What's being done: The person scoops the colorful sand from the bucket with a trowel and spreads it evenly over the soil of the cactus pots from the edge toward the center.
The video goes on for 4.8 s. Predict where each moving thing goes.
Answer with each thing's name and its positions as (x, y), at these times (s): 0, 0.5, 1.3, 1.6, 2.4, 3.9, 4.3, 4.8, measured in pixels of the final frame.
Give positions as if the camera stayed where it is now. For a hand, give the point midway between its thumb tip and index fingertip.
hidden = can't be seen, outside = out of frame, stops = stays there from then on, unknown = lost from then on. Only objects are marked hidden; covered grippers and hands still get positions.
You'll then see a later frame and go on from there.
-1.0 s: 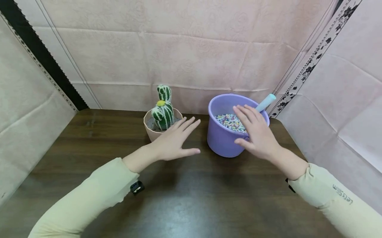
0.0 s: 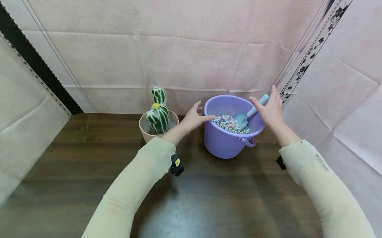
light blue trowel: (251, 112) (250, 111) (246, 114) (241, 114) (237, 110) (252, 110) (250, 107) (236, 102)
left hand: (206, 108) (207, 111) (207, 110) (207, 111) (207, 111) (203, 114) (185, 117) (153, 117)
right hand: (261, 90) (254, 99) (251, 106) (247, 106) (252, 102) (267, 103) (265, 99) (254, 96)

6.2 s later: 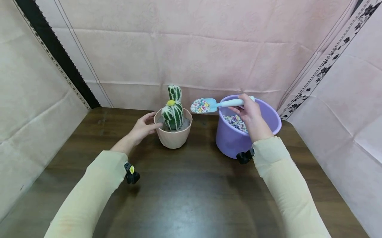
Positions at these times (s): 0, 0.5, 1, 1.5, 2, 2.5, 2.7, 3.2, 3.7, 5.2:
light blue trowel: (222, 104) (216, 105) (213, 107) (211, 108) (210, 106) (209, 105) (210, 102) (204, 96) (212, 96) (270, 100)
left hand: (157, 118) (157, 117) (157, 117) (157, 118) (158, 118) (157, 118) (158, 117) (158, 118) (157, 117) (210, 117)
right hand: (239, 97) (232, 96) (227, 97) (225, 97) (222, 94) (222, 92) (221, 90) (211, 86) (223, 84) (289, 91)

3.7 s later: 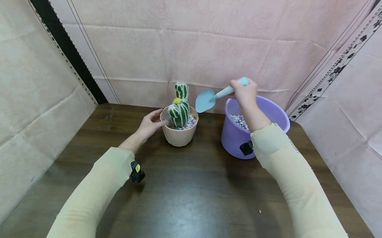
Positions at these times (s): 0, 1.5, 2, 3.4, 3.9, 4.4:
light blue trowel: (220, 95) (279, 100) (281, 108) (259, 114) (260, 112) (266, 108)
left hand: (164, 115) (217, 116) (225, 108) (230, 108) stops
right hand: (231, 83) (299, 91) (297, 98) (272, 104) (278, 102) (286, 102)

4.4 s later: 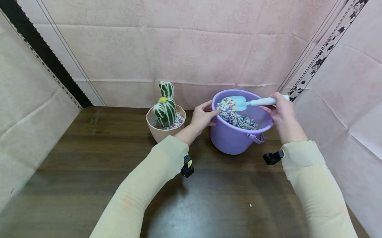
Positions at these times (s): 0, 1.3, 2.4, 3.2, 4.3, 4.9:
light blue trowel: (252, 103) (259, 101) (256, 100) (248, 100) (221, 100) (214, 101)
cactus in a beige pot: (165, 118) (165, 118) (166, 119) (171, 119) (174, 117) (174, 117)
left hand: (216, 105) (189, 115) (149, 121) (152, 117) (155, 113) (155, 113)
right hand: (270, 96) (277, 94) (274, 94) (266, 93) (236, 90) (227, 88)

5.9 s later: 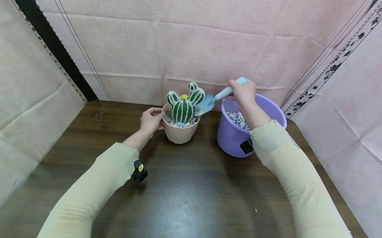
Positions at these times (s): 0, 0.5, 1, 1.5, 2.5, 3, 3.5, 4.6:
light blue trowel: (219, 97) (221, 94) (243, 89) (272, 93) (258, 117) (256, 116) (256, 110) (269, 107)
left hand: (162, 112) (162, 111) (162, 105) (207, 110) (224, 107) (225, 107) (225, 108) (209, 114)
right hand: (230, 85) (232, 82) (262, 78) (293, 84) (265, 106) (268, 104) (273, 100) (289, 100)

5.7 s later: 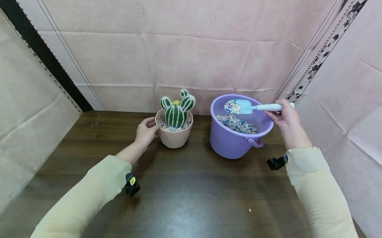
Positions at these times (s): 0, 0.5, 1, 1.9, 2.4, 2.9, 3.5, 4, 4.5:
light blue trowel: (257, 108) (257, 106) (246, 103) (223, 103) (220, 102) (217, 101) (217, 101) (216, 100) (214, 99)
right hand: (275, 102) (274, 100) (264, 97) (239, 94) (234, 92) (231, 91) (231, 91) (230, 90) (226, 89)

